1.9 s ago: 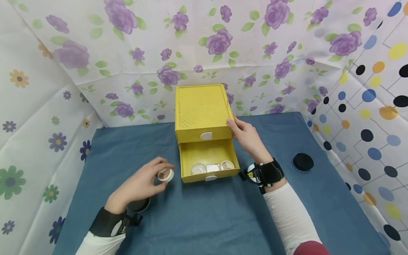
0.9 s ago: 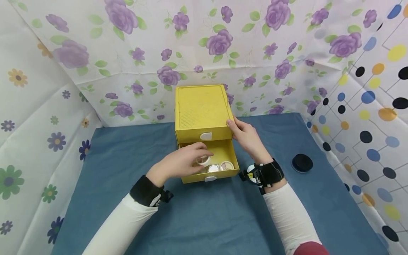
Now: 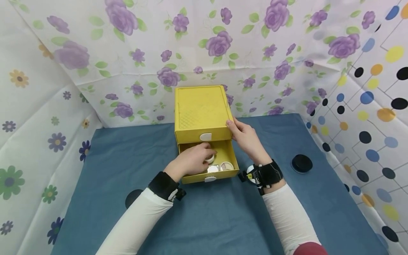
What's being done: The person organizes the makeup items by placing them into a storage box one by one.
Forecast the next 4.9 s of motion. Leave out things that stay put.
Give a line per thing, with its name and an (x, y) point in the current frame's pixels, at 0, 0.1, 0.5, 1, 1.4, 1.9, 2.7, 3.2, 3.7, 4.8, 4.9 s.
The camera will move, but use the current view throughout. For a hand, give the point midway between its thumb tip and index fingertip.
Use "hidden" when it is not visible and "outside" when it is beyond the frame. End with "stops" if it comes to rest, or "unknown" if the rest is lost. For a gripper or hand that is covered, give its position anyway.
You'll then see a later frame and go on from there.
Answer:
yellow drawer with white handle: (210, 164) (210, 164) (210, 164) (210, 164) (210, 164) (210, 164) (210, 164) (208, 163) (207, 162) (205, 150) (205, 150)
left hand: (210, 158) (210, 158) (211, 158) (211, 158) (212, 157) (209, 187) (213, 181) (210, 177) (209, 175) (206, 150) (207, 149)

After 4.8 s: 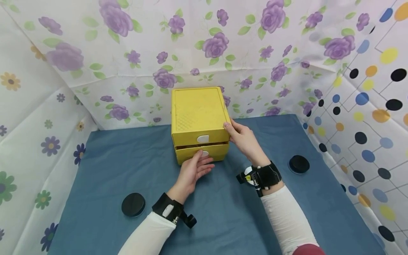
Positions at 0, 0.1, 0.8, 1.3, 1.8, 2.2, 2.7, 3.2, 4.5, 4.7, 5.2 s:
yellow drawer with white handle: hidden (206, 158) (206, 158) (206, 158) (206, 158) (202, 158) (202, 159) (202, 161) (205, 172) stops
left hand: (204, 151) (204, 150) (204, 148) (203, 158) (202, 161) (203, 159) (203, 159) (203, 162) (208, 185) stops

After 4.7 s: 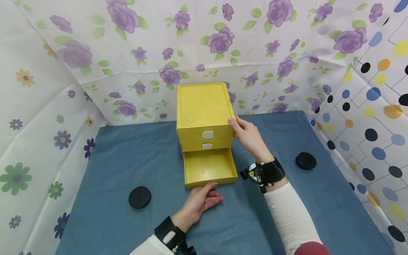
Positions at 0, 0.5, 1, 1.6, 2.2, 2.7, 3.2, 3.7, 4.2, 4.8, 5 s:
round jar with black lid: (140, 198) (140, 198) (140, 198) (140, 198) (140, 198) (141, 197) (141, 197) (141, 194) (155, 183) (201, 172) (208, 167)
left hand: (213, 182) (212, 184) (212, 189) (180, 183) (151, 183) (148, 196) (148, 195) (147, 191) (161, 180) (203, 171) (211, 166)

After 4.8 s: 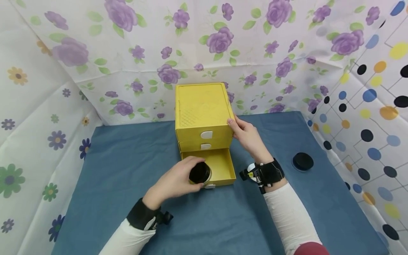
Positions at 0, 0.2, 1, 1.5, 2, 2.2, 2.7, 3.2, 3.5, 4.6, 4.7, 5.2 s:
round jar with black lid: (200, 173) (207, 168) (218, 166) (222, 168) stops
left hand: (202, 171) (210, 166) (219, 165) (223, 168) (223, 169) (223, 169) (223, 167) (219, 160) (199, 137) (179, 117) stops

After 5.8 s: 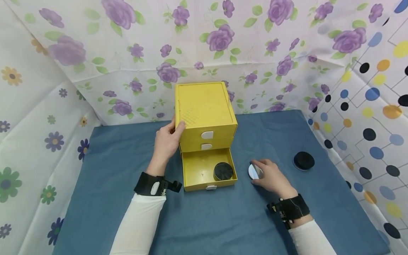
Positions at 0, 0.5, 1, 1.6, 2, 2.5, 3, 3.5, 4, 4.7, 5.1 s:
round jar with shiny silver lid: (256, 171) (254, 172) (254, 170) (243, 162) (225, 166) (214, 168) (201, 167) (193, 172) (191, 176) stops
right hand: (248, 169) (247, 169) (247, 167) (234, 160) (217, 164) (206, 167) (194, 167) (186, 175) stops

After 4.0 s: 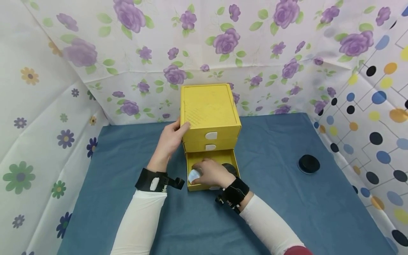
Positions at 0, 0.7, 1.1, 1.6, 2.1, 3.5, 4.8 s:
round jar with black lid: (309, 164) (309, 164) (309, 164) (309, 164) (309, 164) (306, 162) (217, 168)
right hand: (189, 175) (190, 174) (190, 174) (197, 166) (245, 154) (297, 158) (209, 165)

